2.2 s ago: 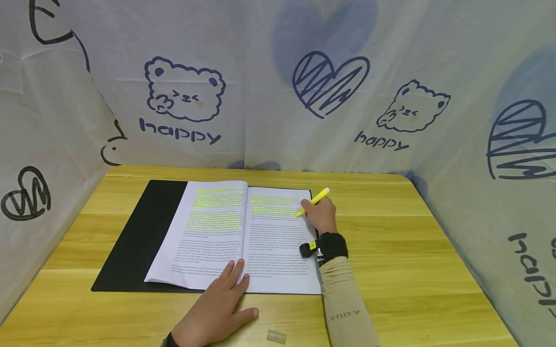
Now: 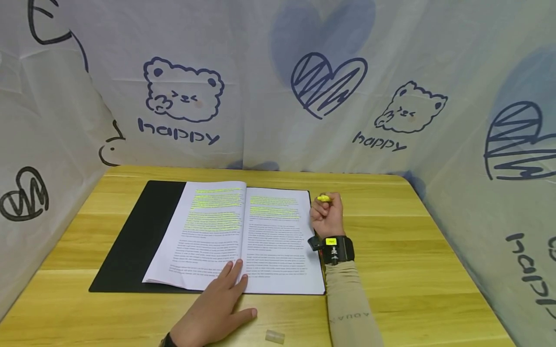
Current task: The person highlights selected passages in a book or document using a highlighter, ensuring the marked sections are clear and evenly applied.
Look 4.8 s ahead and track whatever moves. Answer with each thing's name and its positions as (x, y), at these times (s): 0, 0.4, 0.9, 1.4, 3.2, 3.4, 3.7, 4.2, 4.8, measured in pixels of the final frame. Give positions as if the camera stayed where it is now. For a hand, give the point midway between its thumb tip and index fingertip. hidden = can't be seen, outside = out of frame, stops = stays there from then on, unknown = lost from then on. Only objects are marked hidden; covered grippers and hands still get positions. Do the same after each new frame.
yellow highlighter: (324, 199) (295, 199) (274, 205) (271, 207) (270, 208) (271, 209) stops
right hand: (322, 197) (287, 196) (266, 203) (265, 206) (263, 208) (264, 208) (265, 208) stops

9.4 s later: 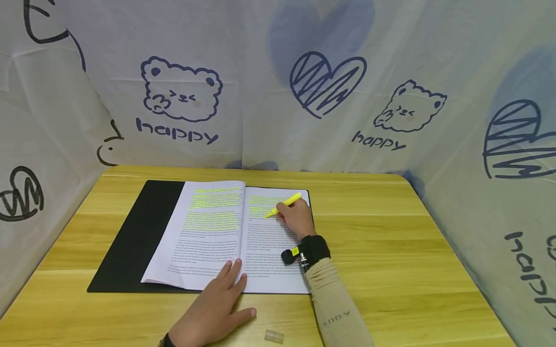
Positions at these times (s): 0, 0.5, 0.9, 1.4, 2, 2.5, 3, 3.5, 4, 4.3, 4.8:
yellow highlighter: (284, 205) (284, 206) (285, 205) (287, 204) (288, 205) (290, 205) (292, 204) (295, 204) stops
right hand: (277, 206) (278, 206) (278, 206) (280, 206) (282, 206) (284, 206) (286, 205) (287, 204) stops

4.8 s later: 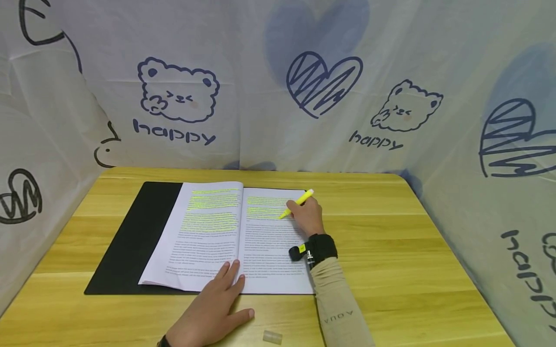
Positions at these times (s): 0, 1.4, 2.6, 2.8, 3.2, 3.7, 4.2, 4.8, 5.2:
yellow highlighter: (296, 203) (301, 204) (304, 204) (305, 204) (306, 204) (307, 205) (308, 204) (310, 204) (324, 202)
right hand: (290, 204) (293, 204) (297, 204) (298, 204) (299, 204) (301, 204) (302, 204) (303, 203) (315, 200)

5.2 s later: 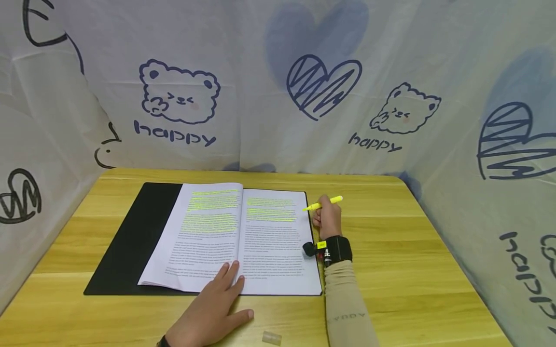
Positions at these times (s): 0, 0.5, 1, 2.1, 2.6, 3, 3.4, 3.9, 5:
yellow highlighter: (323, 203) (319, 199) (285, 208) (281, 209) (278, 207) (277, 207) (276, 207) (269, 212) (268, 214)
right hand: (315, 202) (315, 197) (278, 206) (274, 207) (272, 205) (271, 205) (270, 206) (264, 210) (262, 212)

